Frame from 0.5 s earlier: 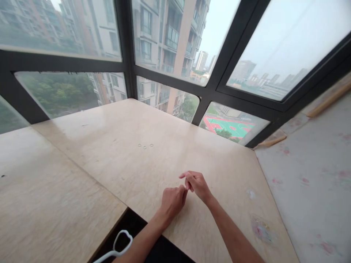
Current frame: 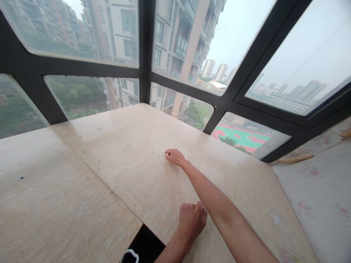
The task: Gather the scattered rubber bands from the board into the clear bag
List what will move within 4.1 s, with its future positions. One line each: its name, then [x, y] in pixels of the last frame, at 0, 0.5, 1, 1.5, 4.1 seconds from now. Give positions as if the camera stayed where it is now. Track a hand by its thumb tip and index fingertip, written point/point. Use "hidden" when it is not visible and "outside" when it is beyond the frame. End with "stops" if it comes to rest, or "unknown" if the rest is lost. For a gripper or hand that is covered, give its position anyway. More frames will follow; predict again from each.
small dark rubber band: [159, 156] [159, 156] [159, 156] [159, 156] [187, 172]
left hand: [201, 207]/[199, 213] [204, 206]/[200, 218] [201, 205]/[198, 218] [201, 202]/[196, 217] [189, 176]/[188, 175]
right hand: [167, 156]/[165, 154] [172, 166]/[173, 165] [192, 169]/[192, 173] [265, 222]/[256, 221] outside

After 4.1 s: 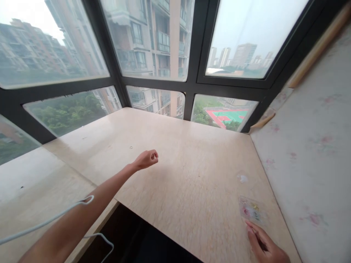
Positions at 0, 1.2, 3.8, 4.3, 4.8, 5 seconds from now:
left hand: [156, 159]/[156, 159] [249, 199]/[248, 194] unknown
right hand: [248, 232]/[246, 224] [255, 230]/[246, 223] [148, 171]/[151, 173] [224, 199]/[221, 203] [278, 218]/[276, 229] [278, 215]/[272, 221]

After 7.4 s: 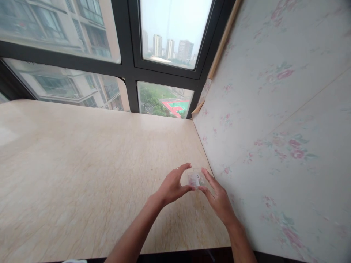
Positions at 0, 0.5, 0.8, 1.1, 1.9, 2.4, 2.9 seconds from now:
left hand: [194, 188]/[191, 165] [194, 190]/[193, 170] [194, 189]/[192, 170] [195, 189]/[194, 171] [194, 188]/[194, 172] [195, 188]/[195, 174] [195, 192]/[192, 172]
right hand: [202, 186]/[203, 169] [202, 187]/[203, 172] [201, 186]/[202, 172] [201, 187]/[202, 173] [202, 187]/[201, 173] [204, 186]/[193, 171] [202, 188]/[194, 174]

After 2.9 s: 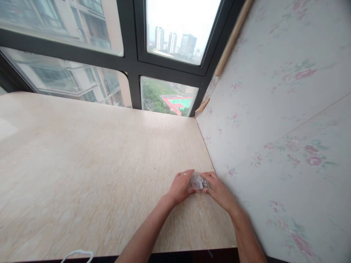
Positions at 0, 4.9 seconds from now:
left hand: [198, 192]/[196, 171] outside
right hand: [206, 188]/[198, 174] [179, 188]/[168, 191]

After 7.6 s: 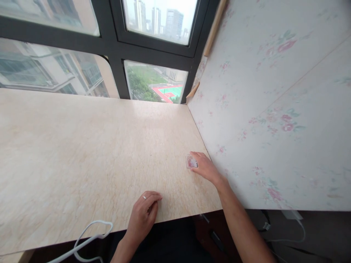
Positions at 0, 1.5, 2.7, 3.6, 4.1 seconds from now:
clear plastic box: [192, 162] [163, 176] [161, 180] hidden hidden
clear plastic lid: [192, 161] [165, 174] [168, 170] [198, 170] hidden
bunch of colorful rubber bands: [192, 163] [164, 176] [161, 180] [94, 180] [50, 179]
left hand: [156, 200]/[163, 200] [159, 175]/[161, 165] [149, 182]/[158, 167] [39, 162]/[45, 170] [46, 157]/[37, 156]
right hand: [191, 170]/[188, 155] [164, 182]/[160, 174] [170, 173]/[164, 166] [199, 172]/[196, 167] unknown

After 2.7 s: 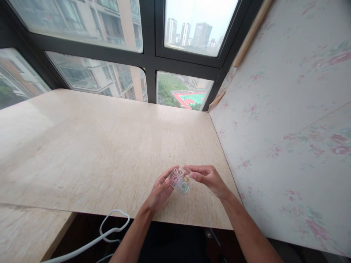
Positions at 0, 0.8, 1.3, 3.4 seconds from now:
clear plastic box: [180, 180] hidden hidden [211, 175]
clear plastic lid: [188, 172] [217, 180] hidden [217, 158]
bunch of colorful rubber bands: [180, 180] [123, 166] [96, 159] [96, 159]
left hand: [170, 179]/[178, 167] [92, 146]/[93, 152] [97, 142]/[91, 141] [168, 165]/[170, 152]
right hand: [191, 175]/[185, 167] [218, 182]/[214, 176] unknown

